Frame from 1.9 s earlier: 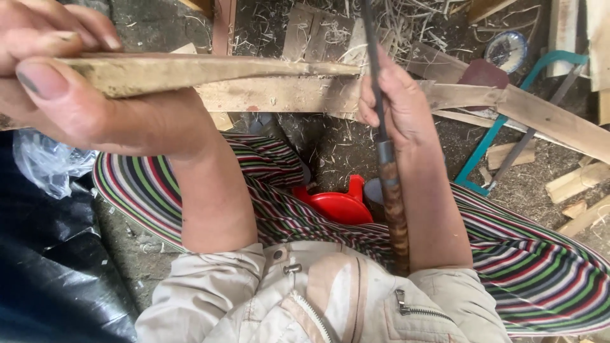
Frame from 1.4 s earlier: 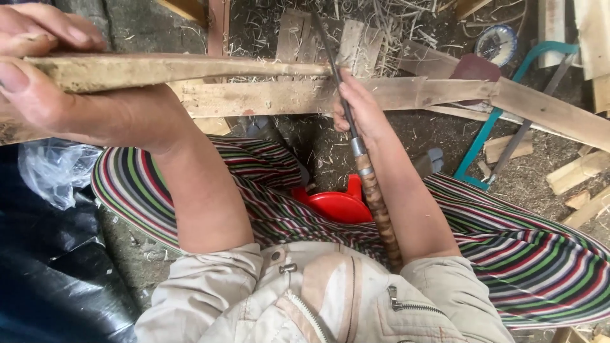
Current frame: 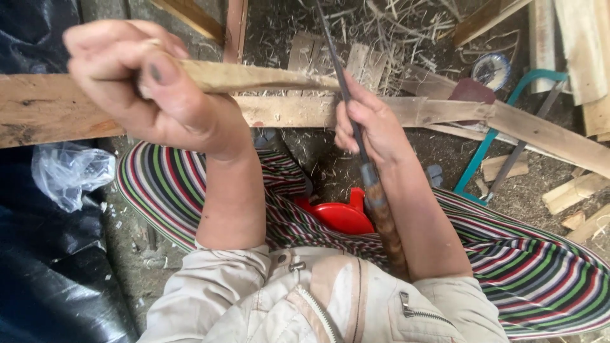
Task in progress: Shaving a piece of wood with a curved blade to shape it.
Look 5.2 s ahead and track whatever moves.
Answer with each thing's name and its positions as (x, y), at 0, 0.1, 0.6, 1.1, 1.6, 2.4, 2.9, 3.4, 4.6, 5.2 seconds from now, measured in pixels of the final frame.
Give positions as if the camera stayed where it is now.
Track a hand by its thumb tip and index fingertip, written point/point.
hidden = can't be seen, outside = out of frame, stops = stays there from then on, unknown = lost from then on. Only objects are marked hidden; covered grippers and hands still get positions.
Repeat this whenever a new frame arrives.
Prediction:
wooden slat: (243, 78) (247, 79) (271, 87) (267, 84) (286, 86) (471, 135) (444, 163) (444, 163) (285, 43) (241, 45)
curved blade with wooden handle: (361, 148) (360, 151) (353, 152) (366, 155) (367, 156) (523, 276) (500, 255) (487, 232) (385, 174) (333, 156)
left hand: (152, 54)/(153, 59) (168, 59)/(170, 53) (237, 81)/(229, 63) (218, 62)/(217, 63) (259, 86)/(247, 60) unknown
right hand: (345, 100)/(338, 65) (346, 115)/(331, 72) (341, 116)/(328, 79) (355, 117)/(341, 72) (356, 119)/(352, 75) (570, 264)/(595, 117) (527, 246)/(551, 133) (506, 221)/(521, 122) (377, 138)/(369, 95) (316, 138)/(310, 95)

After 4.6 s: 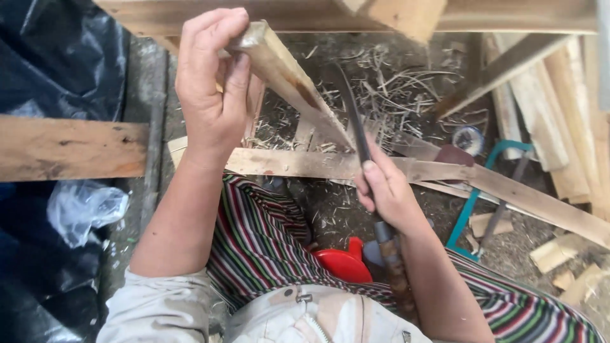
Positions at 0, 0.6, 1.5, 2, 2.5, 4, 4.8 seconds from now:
wooden slat: (295, 86) (262, 87) (253, 86) (269, 101) (262, 97) (274, 102) (267, 94)
curved blade with wooden handle: (376, 198) (330, 181) (311, 172) (328, 167) (399, 199) (397, 198) (328, 172)
left hand: (248, 55)/(245, 20) (211, 61)/(187, 32) (221, 75)/(186, 49) (249, 102)/(212, 80) (220, 87)/(185, 74) (247, 102)/(214, 86) (233, 85)/(193, 70)
right hand: (367, 166)/(361, 132) (316, 165)/(312, 129) (307, 171)/(325, 116) (314, 143)/(306, 123) (393, 136)/(383, 136) (381, 153)/(394, 136) (319, 164)/(333, 114)

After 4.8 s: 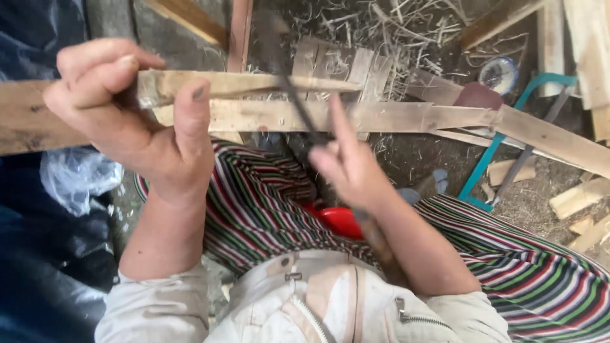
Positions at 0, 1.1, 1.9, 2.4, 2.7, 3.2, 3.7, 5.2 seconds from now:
wooden slat: (243, 84) (253, 92) (261, 108) (219, 90) (227, 94) (241, 99) (245, 93) (246, 83)
curved blade with wooden handle: (329, 160) (333, 162) (353, 158) (371, 179) (356, 174) (362, 183) (333, 177) (337, 171)
left hand: (191, 79)/(126, 64) (171, 82)/(132, 73) (214, 111)/(160, 98) (143, 101)/(80, 49) (168, 123)/(109, 66) (162, 102)/(103, 61) (156, 98)/(89, 27) (193, 54)/(175, 32)
right hand: (318, 151)/(334, 91) (309, 135)/(330, 83) (338, 121)/(342, 82) (351, 122)/(356, 90) (329, 140)/(330, 112) (332, 136)/(326, 133) (310, 164)/(301, 151) (318, 162)/(310, 150)

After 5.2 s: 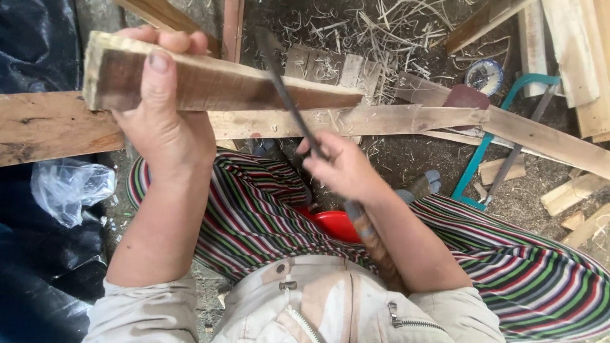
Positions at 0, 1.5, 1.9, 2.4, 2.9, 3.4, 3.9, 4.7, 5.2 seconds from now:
wooden slat: (224, 86) (210, 76) (208, 78) (209, 68) (219, 31) (236, 56) (222, 63) (218, 73) (216, 68)
curved blade with wooden handle: (329, 170) (350, 169) (364, 173) (390, 172) (396, 163) (320, 152) (331, 169) (339, 165) (365, 164)
left hand: (165, 59)/(146, 37) (39, 62)/(94, 34) (24, 55)/(63, 32) (15, 62)/(35, 45) outside (73, 65)/(152, 38) (63, 21)/(132, 26) (69, 49)/(128, 54) (70, 40)/(129, 41)
right hand: (309, 162)/(301, 150) (326, 143)/(325, 138) (345, 137)/(340, 123) (374, 125)/(374, 116) (391, 122)/(379, 116) (295, 111)/(309, 117) (306, 125)/(313, 129) (317, 119)/(318, 121) (347, 125)/(350, 123)

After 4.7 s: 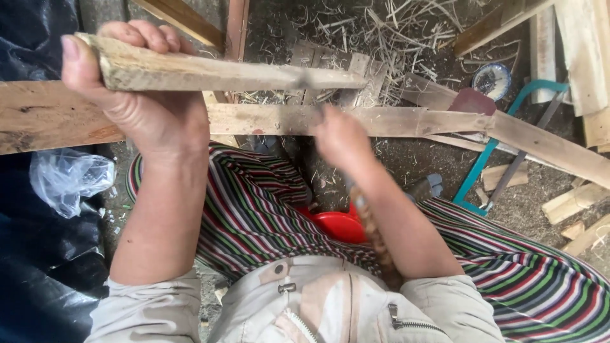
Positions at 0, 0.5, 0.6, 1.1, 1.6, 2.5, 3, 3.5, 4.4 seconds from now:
wooden slat: (224, 75) (221, 69) (222, 68) (267, 107) (235, 73) (222, 58) (222, 61) (221, 58) (203, 50)
curved blade with wooden handle: (343, 167) (370, 166) (369, 164) (381, 176) (366, 172) (329, 165) (327, 165) (335, 163) (360, 165)
left hand: (70, 51)/(131, 55) (71, 40)/(133, 41) (71, 35)/(116, 31) (196, 137)/(220, 94) (85, 27)/(132, 39) (36, 19)/(94, 28) (41, 21)/(91, 37) (41, 5)/(85, 15) outside
right hand: (322, 120)/(323, 122) (352, 126)/(355, 124) (347, 128)/(356, 117) (337, 166)/(325, 140) (350, 133)/(353, 111) (297, 119)/(301, 98) (300, 128)/(302, 104) (317, 125)/(324, 118) (345, 102)/(345, 106)

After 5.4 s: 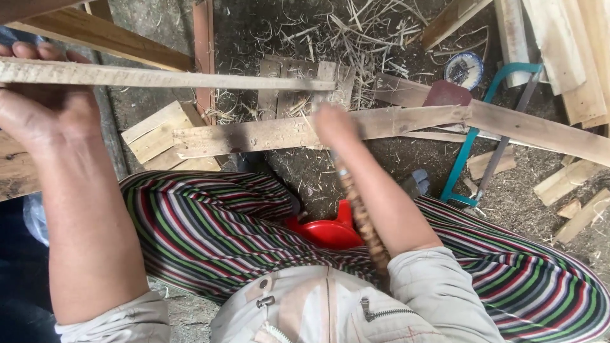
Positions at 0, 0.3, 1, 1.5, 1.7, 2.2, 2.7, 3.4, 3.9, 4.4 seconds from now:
wooden slat: (167, 79) (163, 83) (157, 81) (158, 82) (159, 84) (156, 82) (159, 83) (158, 84) (151, 89) (151, 103)
curved blade with wooden handle: (341, 167) (346, 166) (342, 163) (338, 163) (332, 163) (336, 154) (356, 151) (353, 153) (345, 158) (294, 169)
left hand: outside/(4, 59) outside outside/(7, 63) outside/(6, 66) outside/(13, 70) outside/(20, 64) outside/(19, 67) outside/(15, 68) outside/(23, 62) outside/(40, 81)
right hand: (318, 110)/(324, 117) (327, 112)/(329, 115) (321, 111)/(328, 119) (313, 114)/(320, 115) (296, 108)/(322, 90) (304, 97)/(313, 80) (335, 93)/(337, 83) (332, 97)/(334, 81) (318, 105)/(318, 89) (264, 127)/(273, 87)

